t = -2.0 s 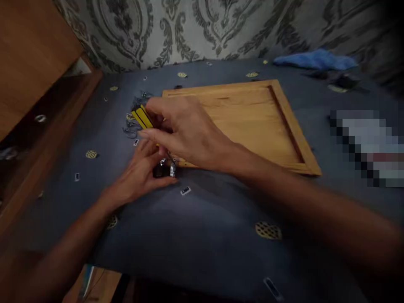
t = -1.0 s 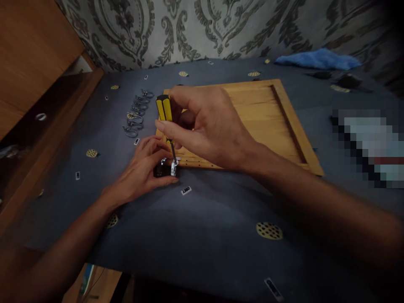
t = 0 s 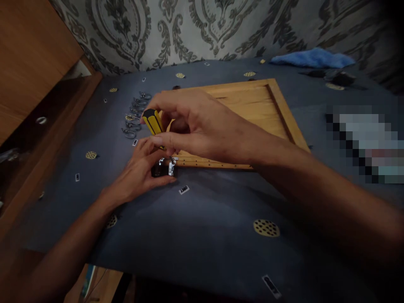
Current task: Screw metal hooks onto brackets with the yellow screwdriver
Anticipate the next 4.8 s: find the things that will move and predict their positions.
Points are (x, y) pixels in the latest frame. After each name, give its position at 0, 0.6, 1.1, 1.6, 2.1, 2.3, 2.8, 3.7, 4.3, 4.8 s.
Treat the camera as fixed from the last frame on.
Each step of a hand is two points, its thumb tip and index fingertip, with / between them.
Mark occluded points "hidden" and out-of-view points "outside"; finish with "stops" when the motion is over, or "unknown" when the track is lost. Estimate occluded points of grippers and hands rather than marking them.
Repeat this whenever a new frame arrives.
yellow and black screwdriver: (158, 131) (155, 128) (149, 128) (162, 118) (162, 124) (161, 126) (157, 135) stops
left hand: (178, 178)/(173, 158) (177, 177)/(173, 159) (180, 178)/(170, 165) (179, 178)/(170, 163) (178, 177)/(171, 162) (179, 178)/(171, 162) (176, 176)/(175, 156) stops
right hand: (149, 139)/(166, 133) (141, 131)/(171, 133) (133, 128)/(160, 124) (145, 115)/(170, 119) (151, 124)/(169, 128) (150, 125)/(175, 127) (150, 141)/(167, 140) (150, 141)/(173, 140) (144, 141)/(167, 136) (151, 141)/(168, 144)

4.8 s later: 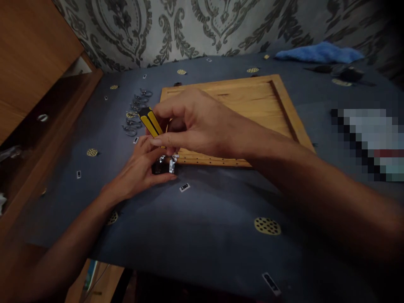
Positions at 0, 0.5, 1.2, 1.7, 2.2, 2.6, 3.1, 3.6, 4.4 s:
yellow and black screwdriver: (156, 130) (155, 131) (160, 125) (160, 127) (168, 133) (165, 132) (158, 132) (156, 132) (163, 122)
right hand: (151, 138)/(168, 141) (136, 142)/(169, 132) (142, 131)/(166, 126) (145, 134)/(165, 130) (154, 145)/(160, 145) (151, 142)/(169, 146) (138, 136)/(169, 136) (133, 137)/(161, 135) (143, 116)/(169, 129)

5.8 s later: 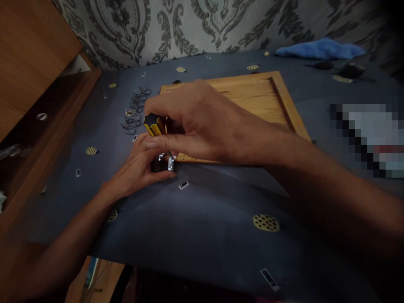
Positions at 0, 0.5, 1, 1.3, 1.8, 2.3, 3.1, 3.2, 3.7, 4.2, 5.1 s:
yellow and black screwdriver: (158, 134) (166, 114) (166, 121) (164, 121) (166, 125) (163, 124) (161, 125) (160, 126) (158, 123) (160, 119) (160, 117)
right hand: (141, 142)/(169, 139) (147, 108)/(178, 111) (148, 114)/(172, 115) (146, 118)/(174, 115) (153, 132)/(159, 134) (144, 127)/(171, 119) (150, 133)/(163, 129) (147, 133)/(165, 135) (140, 127)/(174, 118) (144, 119)/(170, 115) (151, 117)/(166, 112)

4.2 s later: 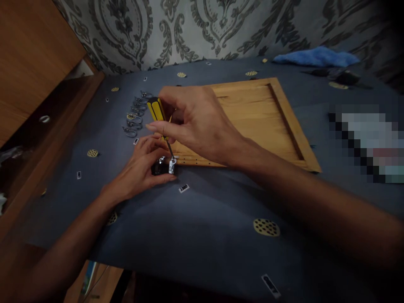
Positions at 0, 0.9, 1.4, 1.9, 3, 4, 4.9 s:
yellow and black screwdriver: (161, 124) (162, 121) (161, 124) (159, 127) (164, 126) (166, 104) (174, 87)
right hand: (145, 123)/(171, 120) (153, 121)/(168, 116) (152, 124)/(168, 118) (148, 129)/(166, 118) (157, 126)/(167, 120) (136, 109)/(171, 103) (153, 88)/(196, 78)

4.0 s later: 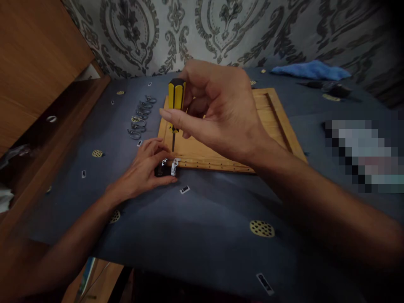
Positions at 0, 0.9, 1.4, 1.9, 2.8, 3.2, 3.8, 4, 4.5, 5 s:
yellow and black screwdriver: (175, 113) (183, 99) (231, 134) (264, 147) (249, 153) stops
left hand: (178, 179)/(175, 160) (177, 181)/(175, 158) (189, 213)/(186, 178) unknown
right hand: (148, 116)/(179, 112) (164, 99)/(203, 94) (224, 124)/(236, 127) (271, 136)/(273, 139) (261, 142)/(260, 144) (261, 145)/(261, 147) (259, 144)/(260, 147) stops

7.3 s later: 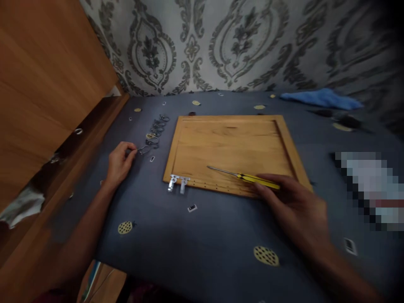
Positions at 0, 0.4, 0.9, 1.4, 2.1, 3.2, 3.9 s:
silver metal hook: (143, 151) (152, 158) (202, 203) (203, 192) (200, 191) (196, 187) (195, 188)
left hand: (136, 150)/(137, 151) (146, 152)/(144, 153) (203, 193)/(201, 196) (197, 207)/(199, 178) (197, 200)/(199, 184) (197, 197)/(194, 181) (194, 197)/(193, 182)
right hand: (254, 181)/(254, 177) (251, 180)/(249, 172) (200, 210)/(198, 212) (195, 195)/(200, 202) (197, 191)/(198, 201) (203, 196)/(190, 188) (203, 196)/(190, 188)

